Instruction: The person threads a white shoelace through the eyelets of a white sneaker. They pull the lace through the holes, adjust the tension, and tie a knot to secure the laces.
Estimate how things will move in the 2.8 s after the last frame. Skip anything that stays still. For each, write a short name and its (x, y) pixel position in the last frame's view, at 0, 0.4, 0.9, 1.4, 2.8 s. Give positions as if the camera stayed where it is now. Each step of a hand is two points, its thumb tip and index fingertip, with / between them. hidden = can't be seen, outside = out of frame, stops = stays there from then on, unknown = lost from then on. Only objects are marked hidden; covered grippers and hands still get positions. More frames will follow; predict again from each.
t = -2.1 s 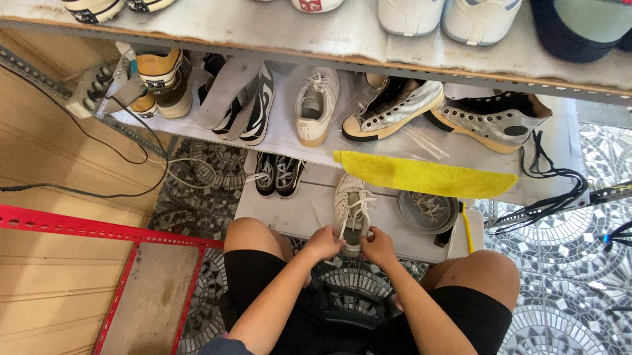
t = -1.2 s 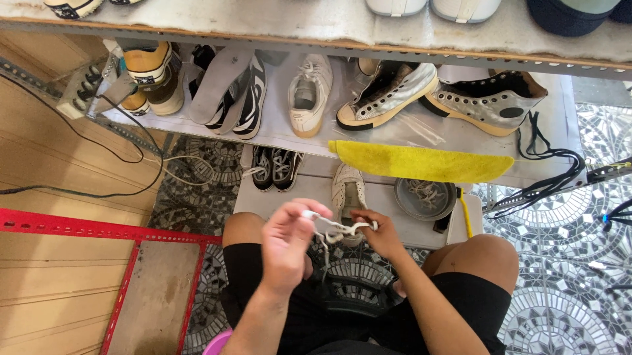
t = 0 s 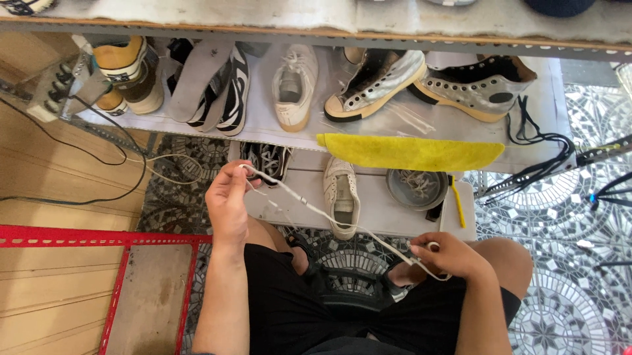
white shoelace: (326, 215) (343, 218) (372, 225) (407, 226) (420, 259)
left hand: (236, 167)/(248, 174) (255, 166)/(260, 169) (276, 179)/(280, 183) (358, 234)/(344, 214) (359, 241)/(360, 250)
right hand: (410, 251)/(409, 248) (451, 232)/(462, 229) (497, 276)/(511, 274) (491, 235)/(486, 258) (492, 273)/(482, 286)

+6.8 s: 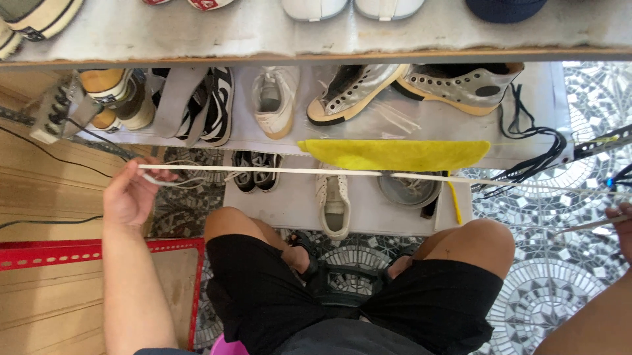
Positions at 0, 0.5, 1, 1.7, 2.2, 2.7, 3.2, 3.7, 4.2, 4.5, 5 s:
white shoelace: (380, 174) (365, 188) (349, 189) (323, 199) (366, 201) (376, 207) (382, 200) (365, 189) (393, 203) (393, 210) (393, 208)
left hand: (139, 163)/(153, 171) (158, 165)/(146, 176) (141, 168)/(178, 180) (215, 160)/(221, 163) (351, 239)/(338, 225) (346, 247)/(336, 240) (356, 218)/(349, 196) (330, 202)/(333, 187) (372, 200)/(377, 193) (358, 189)/(371, 197) (361, 199)/(367, 209)

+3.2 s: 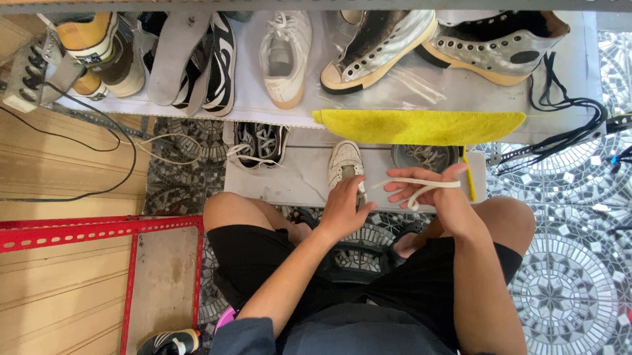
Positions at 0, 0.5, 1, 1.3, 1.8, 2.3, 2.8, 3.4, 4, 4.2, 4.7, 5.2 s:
white shoelace: (405, 181) (384, 170) (418, 185) (418, 192) (417, 190) (419, 189) (402, 180) (403, 197) (391, 208) (391, 207) (392, 208) (382, 207)
white perforated low-top sneaker: (346, 174) (346, 174) (346, 174) (346, 174) (346, 174) (346, 174) (346, 174) (346, 174) (350, 181) (353, 185) stops
left hand: (374, 200)/(365, 177) (346, 183)/(349, 167) (395, 181)/(399, 173) (377, 170)/(390, 177) (380, 180)/(385, 190) (417, 192)/(410, 186) (404, 183)/(401, 189) (434, 245)/(432, 240) (351, 171)/(349, 171) (358, 161)/(357, 157) (362, 163)/(360, 161) (353, 165)/(347, 166)
right hand: (468, 157)/(391, 173) (435, 155)/(404, 164) (471, 169)/(398, 159) (495, 177)/(420, 164) (474, 161)/(412, 168) (419, 164)/(400, 160) (406, 174)/(395, 167) (367, 168)/(369, 167) (371, 153)/(364, 157) (365, 154)/(358, 163) (362, 156)/(359, 165) (363, 163)/(363, 164)

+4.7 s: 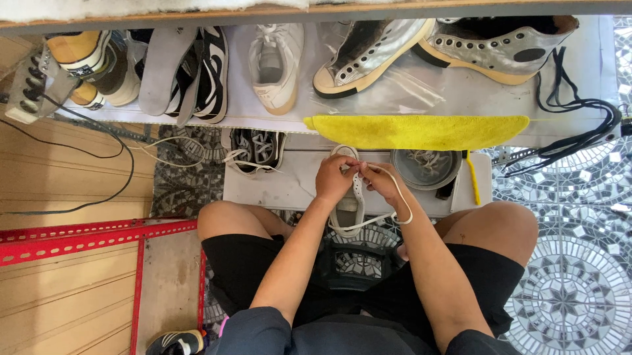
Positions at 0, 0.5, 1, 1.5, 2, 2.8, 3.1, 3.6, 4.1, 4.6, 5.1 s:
white shoelace: (391, 214) (382, 212) (367, 202) (363, 202) (363, 204) (367, 200) (366, 200) (363, 197) (361, 195) stops
left hand: (359, 168)/(357, 166) (351, 170)/(345, 170) (356, 174)/(351, 172) (356, 174)/(352, 174) (355, 174)/(352, 173) (353, 174)/(353, 172) (352, 173)/(353, 172) (352, 175)/(353, 175) (354, 175)/(355, 171) (354, 176)/(352, 176) (352, 177)/(349, 177)

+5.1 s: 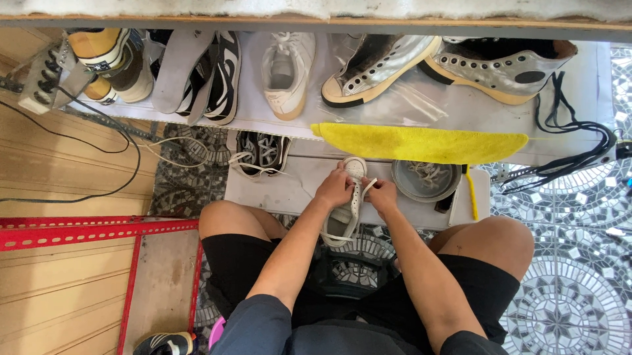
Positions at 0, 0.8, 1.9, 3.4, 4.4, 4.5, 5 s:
white shoelace: (360, 201) (360, 200) (359, 199) (338, 232) (369, 232) (373, 228) (375, 221)
right hand: (359, 177)/(362, 186) (360, 179)/(361, 186) (362, 182)/(361, 187) (352, 187)/(364, 183) (377, 179)/(382, 179) (384, 182)/(386, 181) (409, 190)/(406, 202)

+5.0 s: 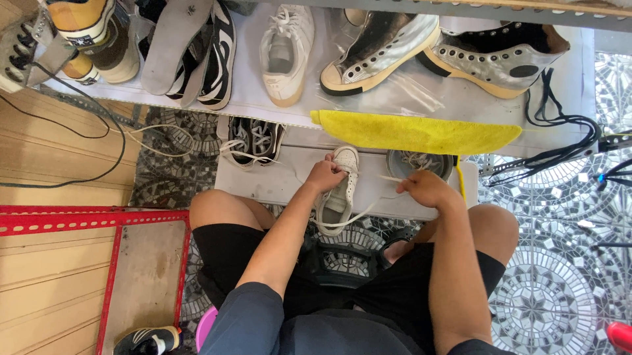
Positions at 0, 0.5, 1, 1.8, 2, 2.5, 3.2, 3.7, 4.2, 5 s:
white shoelace: (369, 209) (393, 208) (400, 204) (355, 178) (322, 187) (361, 209) (375, 193) (362, 184) (306, 193) (324, 168)
left hand: (346, 172)/(343, 175) (347, 172)/(343, 174) (342, 208)/(341, 203) (304, 186)/(302, 201) (308, 188)/(313, 207) (339, 203)/(337, 214) (300, 199)/(311, 194) (190, 167)/(193, 187) (197, 189)/(225, 211) (264, 151)/(259, 151)
right hand: (404, 179)/(401, 191) (437, 195)/(427, 193) (440, 191)/(434, 171) (419, 177)/(419, 166) (386, 181)/(385, 170) (374, 203)/(372, 228) (500, 193)/(475, 215) (547, 185)/(526, 209) (381, 184)/(382, 195) (398, 204)/(387, 207)

